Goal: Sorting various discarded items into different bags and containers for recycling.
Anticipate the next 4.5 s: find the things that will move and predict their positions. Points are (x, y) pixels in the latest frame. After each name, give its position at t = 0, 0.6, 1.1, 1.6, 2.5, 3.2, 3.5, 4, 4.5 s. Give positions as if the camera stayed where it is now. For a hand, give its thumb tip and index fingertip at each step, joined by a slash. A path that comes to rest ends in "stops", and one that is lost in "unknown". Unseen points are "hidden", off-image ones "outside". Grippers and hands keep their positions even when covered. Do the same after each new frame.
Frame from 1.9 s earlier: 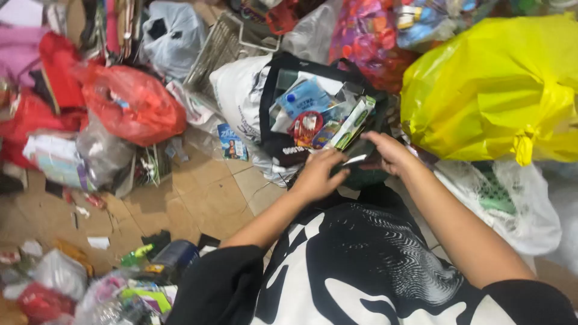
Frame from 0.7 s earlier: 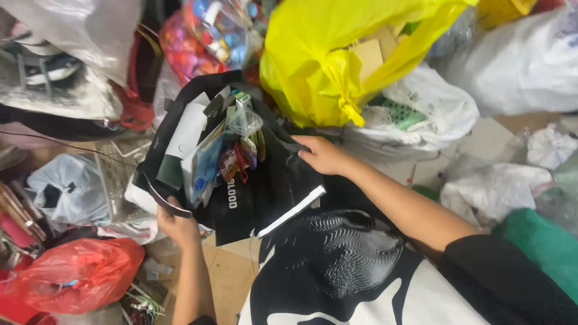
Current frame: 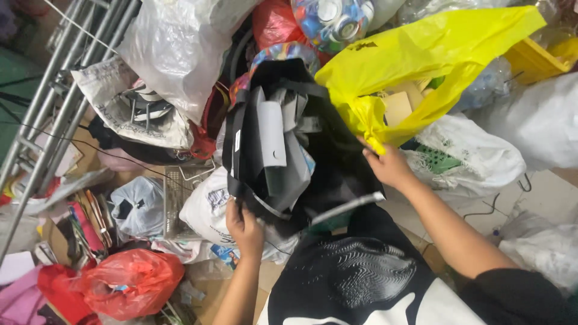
black BAD BLOOD paper bag: (298, 149) (308, 126) (295, 135) (295, 137) (292, 154) stops
large yellow plastic bag: (411, 77) (411, 77) (411, 77) (411, 77) (411, 77) (416, 65) (419, 63) (408, 74) (393, 132)
flat white and green cardboard: (273, 144) (304, 115) (335, 135) (414, 178) hidden (451, 52) (414, 57) (431, 64) (413, 64)
left hand: (245, 205)/(243, 191) (294, 176)/(293, 174) (307, 189)/(295, 168) (317, 189)/(302, 167) (380, 154)/(370, 159) (475, 130)/(470, 115) (461, 103)/(454, 90) (448, 108)/(443, 98) (410, 115)/(397, 97)
right hand: (364, 152)/(358, 136) (312, 151)/(329, 128) (364, 163)/(367, 160) (448, 194)/(451, 189) unknown

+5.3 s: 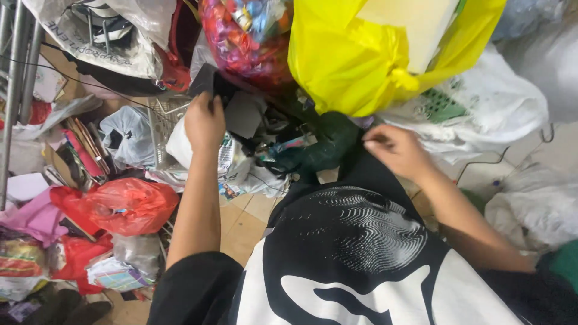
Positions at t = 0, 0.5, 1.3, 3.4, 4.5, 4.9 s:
left hand: (218, 97)/(212, 106) (225, 103)/(217, 110) (236, 83)/(228, 86) (280, 134)/(273, 105) (281, 130)/(282, 133) (275, 143)/(276, 138)
right hand: (370, 145)/(371, 135) (309, 137)/(317, 119) (309, 131)/(307, 117) unknown

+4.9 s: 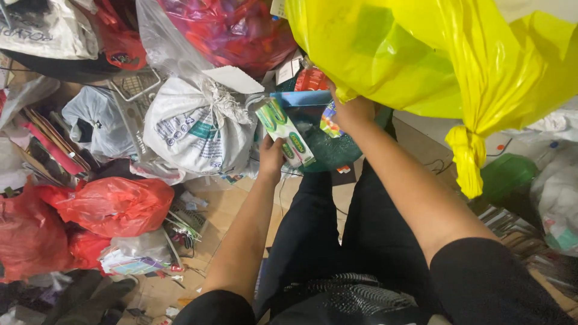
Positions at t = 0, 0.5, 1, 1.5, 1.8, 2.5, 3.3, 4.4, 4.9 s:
large yellow plastic bag: (443, 59) (443, 59) (443, 59) outside outside (385, 38) stops
green and white Polident box: (284, 133) (289, 133) (429, 187) (397, 37) outside stops
blue toothpaste box: (303, 98) (304, 104) (554, 91) outside outside stops
colorful blue and yellow carton: (331, 120) (327, 155) (518, 227) outside outside stops
red packet: (312, 79) (312, 79) (312, 79) (312, 79) (312, 79) (295, 91) (278, 103) (298, 144) (441, 110)
clear plastic packaging: hidden hidden hidden hidden hidden hidden hidden (310, 120) (532, 116)
left hand: (283, 139)/(283, 131) (298, 154)/(292, 137) (374, 210)/(367, 189) (494, 26)/(474, 42) (386, 64)/(392, 30) (283, 97)/(273, 83) (271, 104)/(267, 101) (290, 135)/(298, 119) (278, 111)/(271, 87)
right hand: (330, 116)/(329, 78) (335, 157)/(338, 144) (512, 227)/(576, 167) outside outside (357, 75)/(364, 57) (314, 94)/(321, 89) (308, 152)/(323, 117) (479, 145)/(496, 105)

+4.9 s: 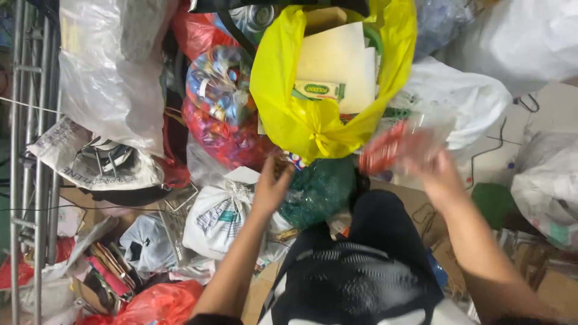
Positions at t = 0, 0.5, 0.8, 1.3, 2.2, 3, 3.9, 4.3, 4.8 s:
black BAD BLOOD paper bag: (271, 5) (271, 5) (271, 5) (271, 5) (271, 5) (271, 5) (277, 76) (269, 69) (285, 54)
large yellow plastic bag: (330, 81) (337, 61) (343, 55) (389, 16) (410, 20) (443, 16) outside outside outside
red packet: (384, 149) (315, 52) (315, 52) (315, 52) hidden hidden hidden hidden hidden
left hand: (294, 168)/(289, 157) (306, 100)/(273, 87) (283, 110)/(281, 104) (254, 83)/(262, 84) (383, 47)/(381, 27) (381, 28)/outside (362, 65)/(349, 46) (342, 94)/(332, 84) (302, 54)/(288, 64)
right hand: (405, 160)/(408, 140) (374, 60)/(373, 41) (410, 5)/outside outside (444, 8)/outside outside outside outside (457, 39)/(459, 16)

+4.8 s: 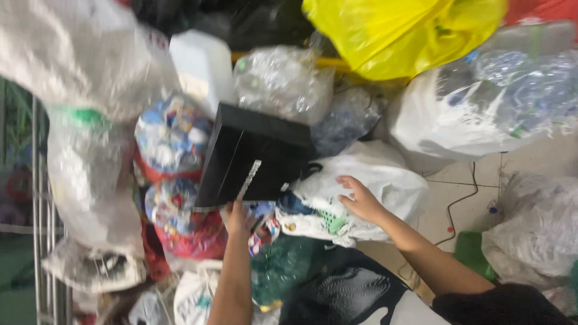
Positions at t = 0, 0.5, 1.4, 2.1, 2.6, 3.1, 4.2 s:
black BAD BLOOD paper bag: (253, 158) (262, 156) (210, 308) outside outside (217, 316) outside
small light blue and orange carton: hidden hidden (245, 266) (245, 266) (245, 266) (255, 250) (237, 306)
small blue, red and white carton: (260, 239) (260, 239) (260, 239) (260, 239) (260, 239) (260, 239) (273, 247)
left hand: (242, 198)/(236, 200) (243, 200)/(238, 199) outside/(197, 324) outside outside outside outside
right hand: (340, 195)/(340, 175) (314, 156)/(319, 137) (257, 288)/(250, 271) outside (274, 269)/(262, 254) (279, 239)/(279, 236) (273, 254)/(273, 250)

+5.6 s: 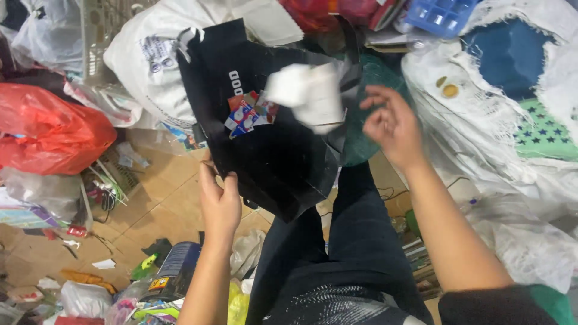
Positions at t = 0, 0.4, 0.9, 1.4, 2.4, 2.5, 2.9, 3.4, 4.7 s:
black BAD BLOOD paper bag: (266, 122) (271, 116) (315, 97) (329, 89) (311, 105) (301, 108) (315, 95) (314, 84) (325, 68)
small white flattened carton: (307, 93) (257, 109) stops
crumpled grey-white scrap: (390, 41) (395, 45) (343, 92) hidden hidden hidden hidden hidden hidden
blue ice cube tray: (440, 14) (440, 14) (440, 14) (426, 13) (289, 117) stops
small yellow bottle with white cap: hidden hidden hidden hidden hidden hidden hidden outside (334, 62)
left hand: (230, 174)/(221, 166) (239, 172)/(232, 165) (281, 151)/(274, 138) (299, 141)/(291, 131) (267, 164)/(255, 141) (262, 167)/(250, 146) (272, 165)/(261, 156) (278, 154)/(271, 148) (282, 155)/(245, 126)
right hand: (373, 112)/(379, 88) (410, 52)/(422, 42) (423, 86)/(436, 59) (451, 39)/(451, 38) (370, 152)/(366, 147) (382, 116)/(378, 112) outside outside (453, 30)/(454, 31)

